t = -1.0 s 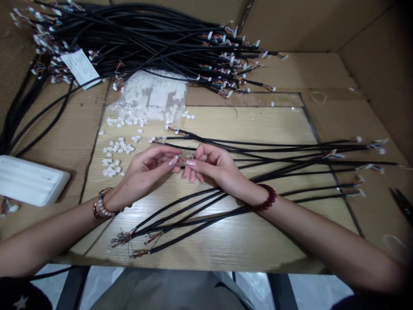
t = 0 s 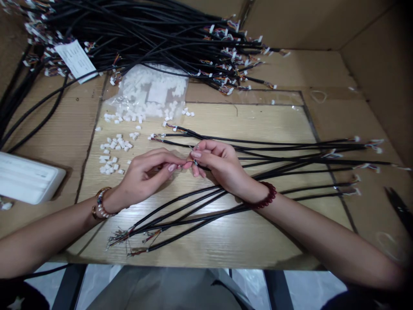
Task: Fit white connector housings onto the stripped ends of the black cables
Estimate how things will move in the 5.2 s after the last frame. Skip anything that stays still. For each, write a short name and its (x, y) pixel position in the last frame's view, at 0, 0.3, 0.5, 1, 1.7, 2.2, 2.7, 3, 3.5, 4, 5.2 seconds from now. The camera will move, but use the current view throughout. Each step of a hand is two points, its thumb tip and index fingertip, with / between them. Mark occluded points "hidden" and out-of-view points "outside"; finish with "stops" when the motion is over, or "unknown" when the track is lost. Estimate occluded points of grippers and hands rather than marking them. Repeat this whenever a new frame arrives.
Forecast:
small white connector housing: (174, 166) (175, 158) (177, 159) (178, 161) (175, 159) (175, 162) (173, 163) (173, 165) (171, 162) (171, 162) (171, 171)
black cable with stripped wire ends: (266, 158) (264, 158) (264, 159) (265, 161) (262, 160) (260, 161) (257, 161) (257, 161) (257, 161) (256, 161) (252, 163)
left hand: (177, 166)/(190, 166) (180, 161)/(180, 152) (181, 163)/(178, 157) (182, 166)/(178, 157) (179, 164)/(176, 154) (181, 167)/(174, 158) (181, 168)/(174, 159) (181, 169)/(178, 164) (186, 168)/(172, 152) (184, 167)/(173, 156) (186, 177)/(175, 167)
right hand: (188, 152)/(195, 158) (185, 167)/(195, 165) (180, 173)/(192, 171) (177, 176)/(191, 169) (179, 173)/(192, 168) stops

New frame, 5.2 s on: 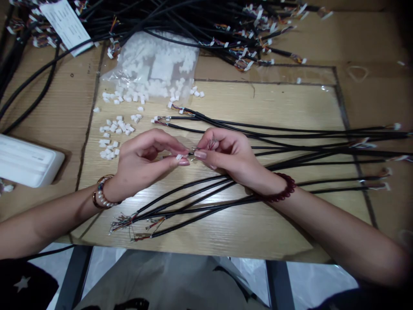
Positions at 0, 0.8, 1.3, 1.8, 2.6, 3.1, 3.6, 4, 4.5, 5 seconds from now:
small white connector housing: (179, 158) (179, 151) (185, 148) (186, 148) (188, 155) (180, 147) (183, 150) (180, 140) (184, 145) (189, 155)
black cable with stripped wire ends: (281, 148) (281, 148) (287, 149) (291, 148) (291, 148) (292, 148) (293, 149) (294, 149) (291, 148) (290, 150)
left hand: (195, 164)/(183, 152) (192, 159)/(188, 152) (190, 154)/(191, 140) (189, 154)/(186, 143) (194, 158)/(190, 152) (181, 153)/(181, 144) (184, 156)/(184, 146) (184, 141)/(180, 137) (188, 145)/(187, 140) (193, 155)/(191, 149)
right hand: (190, 161)/(202, 156) (190, 159)/(200, 156) (193, 155)/(204, 150) (190, 162)/(202, 154) (196, 144)/(205, 145) (191, 153)/(208, 149) (197, 141)/(210, 142) (194, 147)/(211, 145) (190, 159)/(207, 155) (192, 161)/(206, 160)

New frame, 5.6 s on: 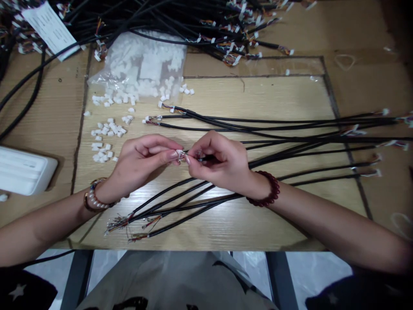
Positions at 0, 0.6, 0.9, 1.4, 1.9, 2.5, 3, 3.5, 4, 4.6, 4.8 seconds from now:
black cable with stripped wire ends: (275, 141) (274, 142) (273, 142) (272, 144) (269, 145) (265, 145) stops
left hand: (184, 151)/(183, 148) (185, 155)/(181, 153) (185, 150)/(179, 152) (181, 143)/(178, 156) (180, 143)/(176, 155) (185, 146)/(176, 159) (182, 147)/(177, 163) (187, 149)/(179, 164) (180, 149)/(174, 162) (182, 154)/(171, 167) (187, 150)/(172, 163)
right hand: (183, 159)/(195, 158) (180, 162)/(189, 158) (181, 159)/(191, 155) (181, 157)/(186, 149) (180, 154)/(188, 155) (177, 166)/(191, 159) (178, 162)/(188, 164) (180, 164)/(187, 168) (177, 158)/(187, 165) (174, 165)/(184, 164) (175, 160)/(185, 162)

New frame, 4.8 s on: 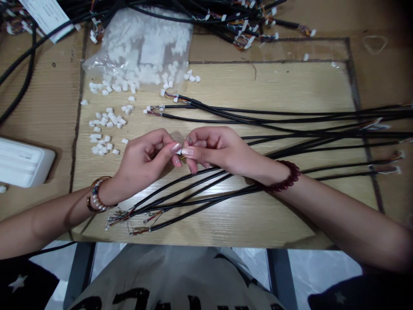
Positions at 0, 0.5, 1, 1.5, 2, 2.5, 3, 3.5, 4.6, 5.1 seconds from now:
small white connector housing: (179, 151) (178, 146) (176, 144) (177, 145) (175, 139) (176, 139) (181, 149) (177, 145) stops
black cable with stripped wire ends: (281, 136) (281, 137) (279, 136) (279, 138) (283, 137) (294, 135) (310, 136) (310, 133) (300, 136) (299, 138)
left hand: (192, 143)/(175, 157) (196, 151)/(180, 149) (187, 135)/(177, 149) (188, 137)/(178, 151) (185, 131)/(177, 141) (178, 133)/(174, 146) (173, 146)/(182, 152) (171, 139)/(176, 145) (186, 133)/(174, 151) (185, 136)/(177, 156)
right hand: (179, 154)/(190, 156) (180, 151)/(193, 154) (182, 151)/(190, 145) (180, 152)/(183, 147) (186, 135)/(189, 130) (183, 147)/(187, 153) (183, 146)/(184, 161) (182, 133)/(190, 151) (187, 139)/(197, 144) (188, 144)/(196, 149)

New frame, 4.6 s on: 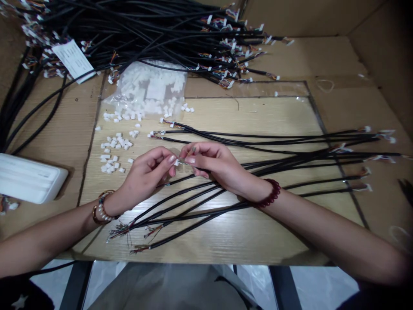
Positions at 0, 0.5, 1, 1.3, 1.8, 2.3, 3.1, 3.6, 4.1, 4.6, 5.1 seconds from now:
left hand: (183, 155)/(173, 169) (182, 157)/(175, 174) (185, 167)/(181, 165) (184, 168)/(180, 166) (183, 165)/(181, 168) (182, 166)/(178, 172) (183, 167)/(179, 168) (183, 170)/(179, 171) (182, 167)/(176, 169) stops
right hand: (183, 160)/(192, 164) (184, 164)/(191, 168) (185, 161)/(195, 164) (185, 162)/(193, 165) (185, 166)/(192, 167) (185, 168)/(192, 169) (186, 173)/(184, 170) (187, 172)/(182, 175) (186, 164)/(187, 164) (183, 155)/(190, 159) (183, 156)/(188, 160)

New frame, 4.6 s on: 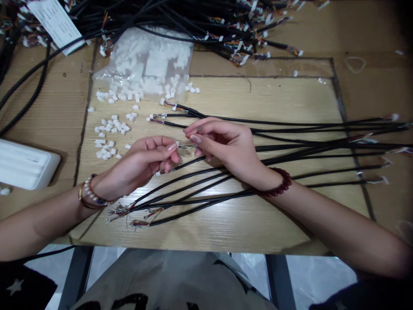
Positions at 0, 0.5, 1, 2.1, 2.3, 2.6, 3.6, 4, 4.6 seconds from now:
left hand: (185, 150)/(177, 152) (186, 151)/(177, 154) (180, 150)/(180, 145) (185, 149)/(181, 155) (183, 149)/(183, 157) (182, 150)/(183, 158) (185, 145)/(174, 151) stops
right hand: (188, 140)/(195, 146) (188, 141)/(192, 147) (189, 138)/(195, 147) (186, 153)/(192, 155) (187, 155)/(193, 155) (186, 157)/(192, 156) (185, 145)/(187, 140) (186, 141)/(193, 142) (189, 145)/(196, 149)

